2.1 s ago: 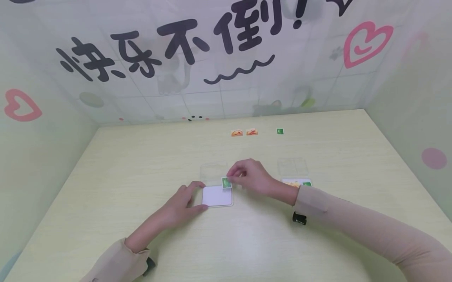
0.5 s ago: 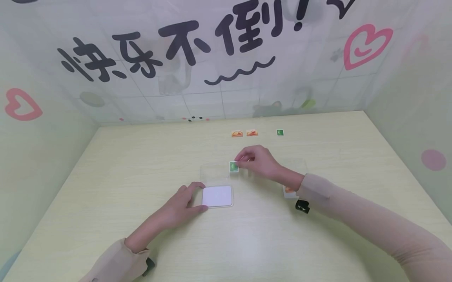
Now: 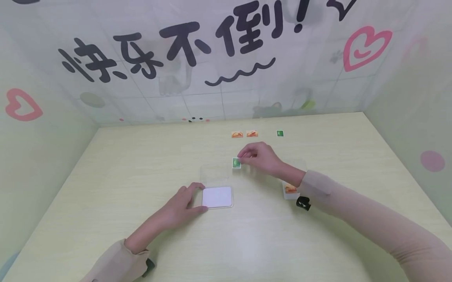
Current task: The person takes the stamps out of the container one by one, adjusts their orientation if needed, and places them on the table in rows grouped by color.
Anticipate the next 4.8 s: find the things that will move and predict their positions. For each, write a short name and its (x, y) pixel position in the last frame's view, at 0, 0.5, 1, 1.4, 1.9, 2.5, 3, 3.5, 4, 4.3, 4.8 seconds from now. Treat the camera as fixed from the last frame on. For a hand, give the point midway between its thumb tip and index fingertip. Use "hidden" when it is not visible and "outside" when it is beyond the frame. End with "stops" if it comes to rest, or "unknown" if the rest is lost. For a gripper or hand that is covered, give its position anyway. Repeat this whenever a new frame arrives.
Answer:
green stamp: (237, 163) (240, 160) (242, 157) (244, 155) (247, 152) (251, 148) (253, 145) (257, 143) (262, 140) (264, 138) (268, 136)
right hand: (232, 160) (236, 157) (238, 154) (241, 152) (243, 149) (247, 146) (250, 143) (254, 140) (258, 137) (261, 135) (263, 133)

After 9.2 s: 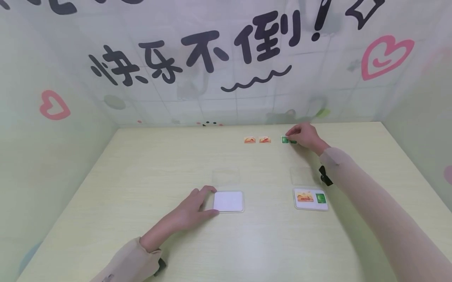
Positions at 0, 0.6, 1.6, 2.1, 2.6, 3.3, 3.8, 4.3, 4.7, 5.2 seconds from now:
left hand: (211, 202) (212, 202) (209, 196) (221, 195) (235, 194) (258, 191) (267, 190) (277, 192) (281, 193) (288, 198)
right hand: (280, 136) (280, 137) (282, 135) (284, 136) (285, 138) (288, 145) (289, 153) (292, 159) (295, 164) (299, 172)

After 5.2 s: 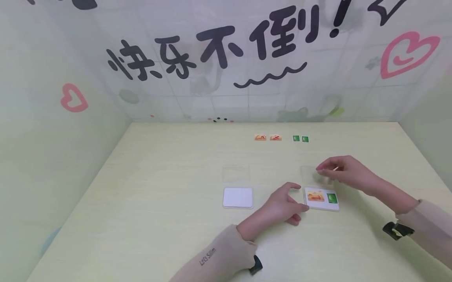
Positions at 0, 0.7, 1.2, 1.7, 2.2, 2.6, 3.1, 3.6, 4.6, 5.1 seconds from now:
right hand: (311, 172) (315, 185) (314, 192) stops

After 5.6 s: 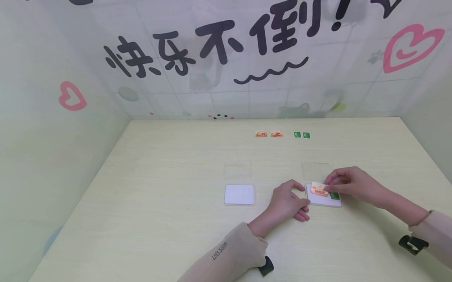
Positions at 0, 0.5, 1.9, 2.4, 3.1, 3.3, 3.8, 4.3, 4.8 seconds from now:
orange stamp: (320, 189) (321, 187) (322, 182) (321, 179) (317, 173) (315, 171) (312, 164) (308, 157) (305, 153)
left hand: (302, 197) (302, 197) (301, 208) (304, 213) (305, 220) stops
right hand: (319, 187) (322, 185) (323, 179) (320, 176) (315, 169) (314, 167) (310, 161) (307, 154) (304, 150)

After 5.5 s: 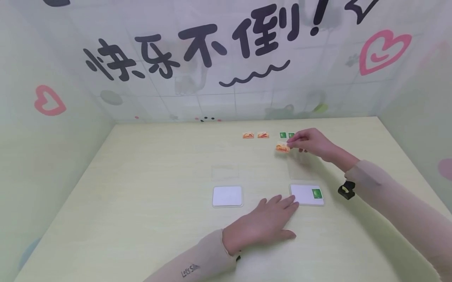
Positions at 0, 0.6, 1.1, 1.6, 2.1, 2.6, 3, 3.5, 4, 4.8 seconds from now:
orange stamp: (283, 147) (278, 144) (277, 142) (274, 139) (271, 136) (267, 135) (266, 135) (264, 135) (261, 134) (254, 134)
left hand: (290, 219) (292, 217) (292, 218) (292, 217) (292, 216) (293, 207) (291, 195) (287, 192) (287, 196) (287, 197)
right hand: (281, 145) (277, 141) (275, 139) (272, 136) (269, 134) (267, 133) (265, 132) (263, 132) (259, 132) (252, 130)

